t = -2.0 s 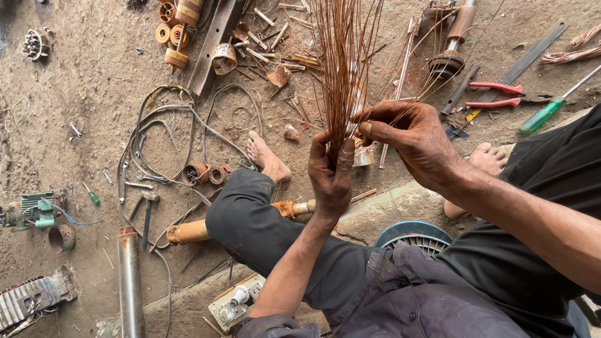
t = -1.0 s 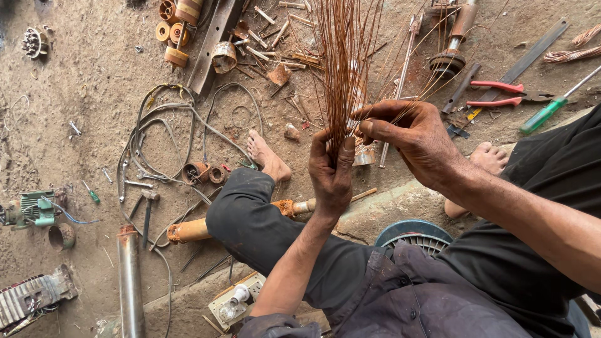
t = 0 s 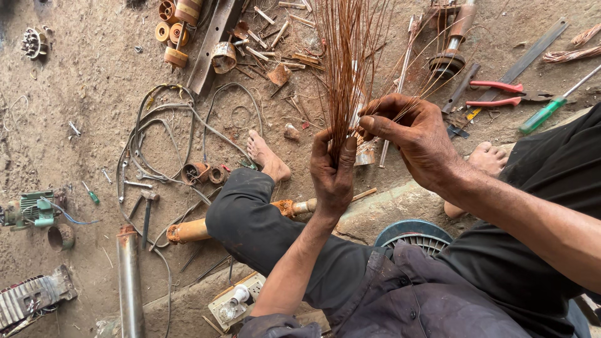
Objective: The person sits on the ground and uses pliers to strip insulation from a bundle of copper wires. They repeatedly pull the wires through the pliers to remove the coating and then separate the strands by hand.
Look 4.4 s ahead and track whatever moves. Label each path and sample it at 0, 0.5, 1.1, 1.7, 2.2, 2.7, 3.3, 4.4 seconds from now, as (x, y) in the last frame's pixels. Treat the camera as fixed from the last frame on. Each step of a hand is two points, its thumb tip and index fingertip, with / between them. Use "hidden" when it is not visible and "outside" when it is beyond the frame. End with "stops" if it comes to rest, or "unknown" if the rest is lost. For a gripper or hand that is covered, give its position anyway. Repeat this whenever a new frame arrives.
bundle of copper wires: (342, 84) (342, 83) (343, 85) (344, 84) (347, 87) (330, 95) (358, 100) (381, 98)
left hand: (351, 144)/(347, 133) (351, 144)/(346, 131) (353, 144)/(350, 134) (352, 144)/(349, 133) (355, 147)/(362, 133) (345, 147)/(357, 138) (364, 155)/(373, 152) (375, 157)/(386, 150)
right hand: (371, 122)/(367, 114) (371, 124)/(368, 115) (379, 124)/(366, 107) (376, 127)/(371, 106) (432, 57)/(409, 76) (444, 53)/(436, 90) (476, 64)/(519, 52) (411, 102)/(399, 98)

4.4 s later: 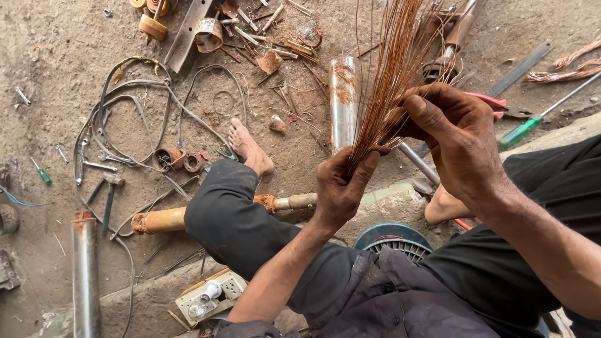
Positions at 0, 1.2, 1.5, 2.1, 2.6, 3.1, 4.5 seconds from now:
right hand: (417, 106)/(404, 101) (412, 112)/(406, 102) (417, 110)/(412, 108) (418, 108)/(418, 96) (417, 101)/(406, 94) (451, 71)/(434, 70) (448, 76)/(436, 57)

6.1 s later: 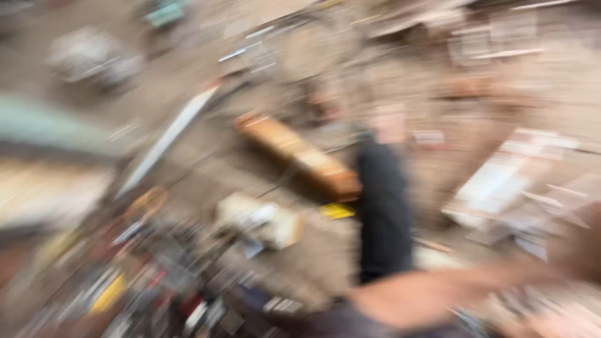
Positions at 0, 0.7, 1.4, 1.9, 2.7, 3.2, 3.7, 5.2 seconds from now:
left hand: (572, 183)/(591, 178) outside outside outside outside outside outside outside

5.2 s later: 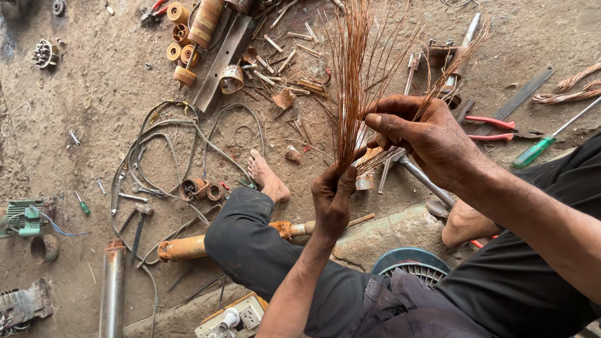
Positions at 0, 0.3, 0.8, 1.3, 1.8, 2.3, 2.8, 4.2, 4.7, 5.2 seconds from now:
bundle of copper wires: (349, 108) (350, 107) (347, 108) (351, 108) (353, 109) (354, 111) (351, 109) (314, 111) (340, 113) (359, 116)
left hand: (353, 171)/(360, 152) (353, 170)/(360, 152) (351, 170)/(359, 153) (352, 171)/(361, 154) (353, 171)/(362, 154) (354, 171)/(362, 154) (351, 171)/(359, 154) (331, 168)/(343, 159) (342, 171)/(360, 175) (353, 174)/(371, 179)
right hand: (376, 121)/(367, 118) (378, 118)/(366, 114) (379, 115)/(366, 114) (379, 113)/(366, 117) (380, 110)/(370, 112) (387, 102)/(379, 98) (386, 102)/(379, 99) (402, 113)/(400, 110) (447, 88)/(464, 60) (376, 133)/(371, 118)

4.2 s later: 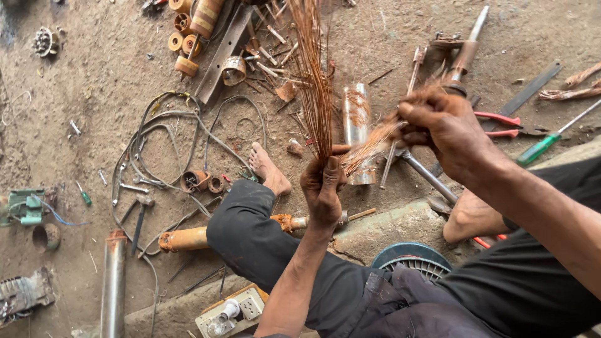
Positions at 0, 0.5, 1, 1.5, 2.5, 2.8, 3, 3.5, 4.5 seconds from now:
bundle of copper wires: (317, 105) (343, 108) (363, 110) (360, 113) (357, 111) (356, 110) (357, 112) (361, 113) (372, 115)
left hand: (334, 163)/(347, 154) (346, 166)/(364, 171) (356, 170)/(374, 175) (355, 169)/(372, 173) (351, 170)/(368, 174) (352, 169)/(369, 173) (353, 170)/(371, 174) (355, 171)/(372, 175) (359, 170)/(374, 168)
right hand: (407, 107)/(404, 105) (454, 81)/(472, 52) (380, 128)/(376, 113) (387, 128)/(381, 114) (393, 116)/(382, 110) (394, 117)/(384, 112) (402, 111)/(390, 93) (393, 117)/(386, 98) (381, 130)/(375, 125)

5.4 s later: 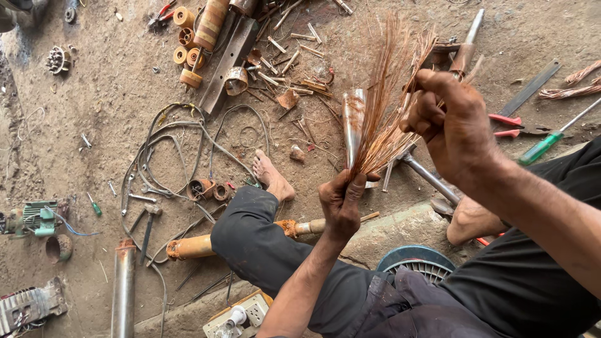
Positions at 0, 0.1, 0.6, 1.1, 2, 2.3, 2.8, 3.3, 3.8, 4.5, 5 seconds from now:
bundle of copper wires: (374, 122) (372, 121) (357, 121) (365, 121) (354, 122) (352, 122) stops
right hand: (422, 78)/(427, 91) (424, 79)/(431, 95) (402, 105)/(402, 101) (435, 68)/(426, 67) (393, 121)/(385, 106) (396, 117)/(390, 105) (395, 118)/(389, 99) (395, 119)/(390, 100) (396, 120)/(390, 101) (392, 122)/(384, 99) (393, 120)/(382, 103)

